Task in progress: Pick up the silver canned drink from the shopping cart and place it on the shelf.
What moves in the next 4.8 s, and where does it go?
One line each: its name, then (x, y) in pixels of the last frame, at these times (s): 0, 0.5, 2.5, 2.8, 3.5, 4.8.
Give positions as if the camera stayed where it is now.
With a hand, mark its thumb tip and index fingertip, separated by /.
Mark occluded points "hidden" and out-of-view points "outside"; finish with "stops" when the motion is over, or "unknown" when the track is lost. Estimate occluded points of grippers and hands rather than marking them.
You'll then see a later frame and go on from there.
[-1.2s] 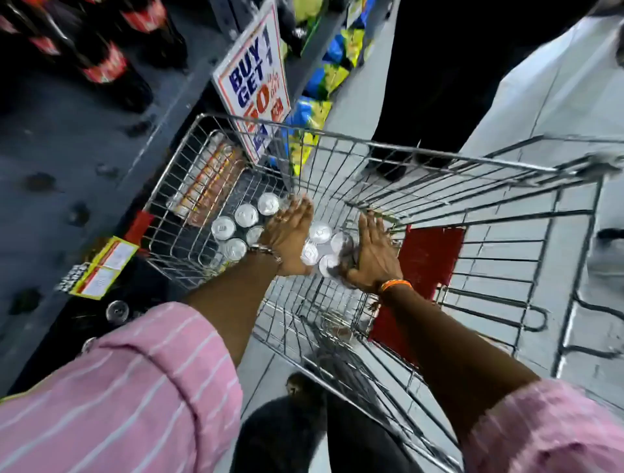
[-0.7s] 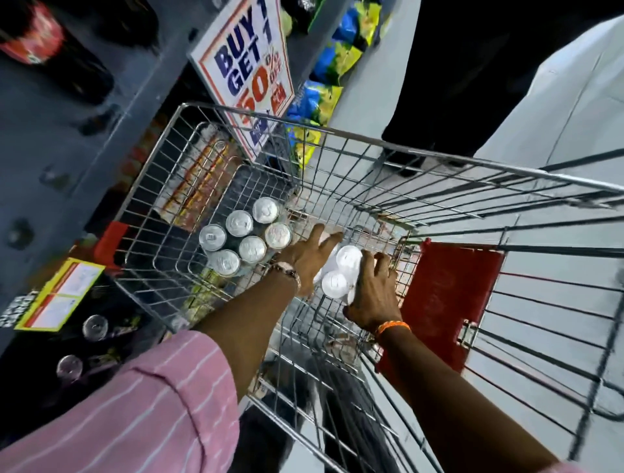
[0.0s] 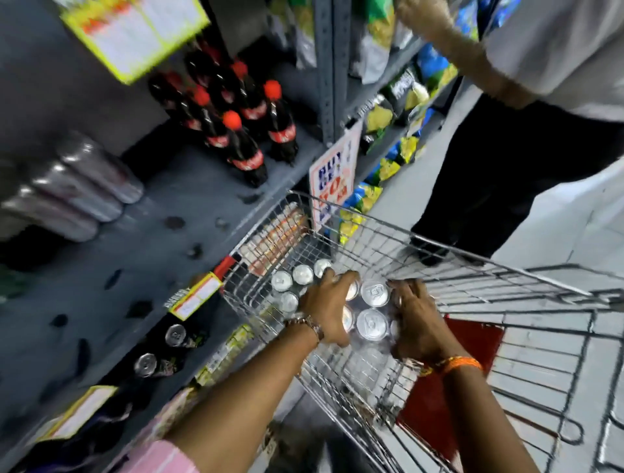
six-pack of silver cans: (371, 312) (220, 261) (132, 239) stops
six-pack of green cans: (301, 286) (301, 286) (309, 287) (308, 286) (304, 280) outside
left hand: (350, 352)/(357, 279) (197, 323)/(179, 232) unknown
right hand: (391, 352)/(388, 289) (271, 291)/(224, 217) (331, 302)/(325, 256) (330, 307)/(316, 264) (337, 316)/(315, 244) outside

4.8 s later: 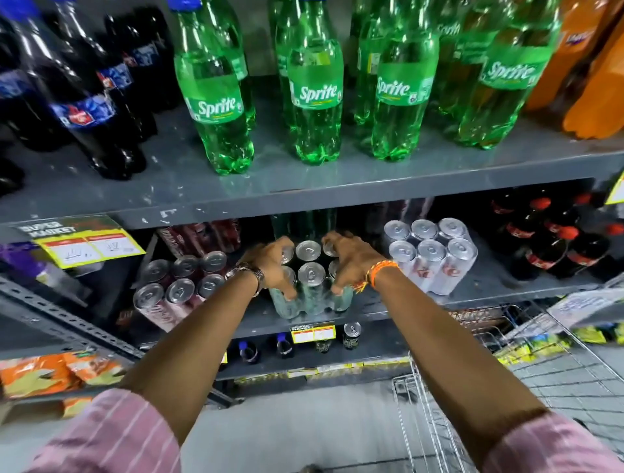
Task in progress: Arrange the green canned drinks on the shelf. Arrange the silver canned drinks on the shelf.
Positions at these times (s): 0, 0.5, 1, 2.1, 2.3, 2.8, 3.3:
left hand: (297, 300)/(294, 251) (292, 282)/(283, 277) (291, 279)/(286, 290) (355, 280)/(341, 264) (400, 254)/(378, 250) (402, 254)/(390, 269) (405, 254)/(394, 269)
right hand: (334, 296)/(325, 246) (343, 274)/(347, 276) (340, 267)/(347, 278) (466, 269)/(457, 274) (485, 251)/(481, 258) (466, 245)/(457, 250) (467, 245)/(458, 249)

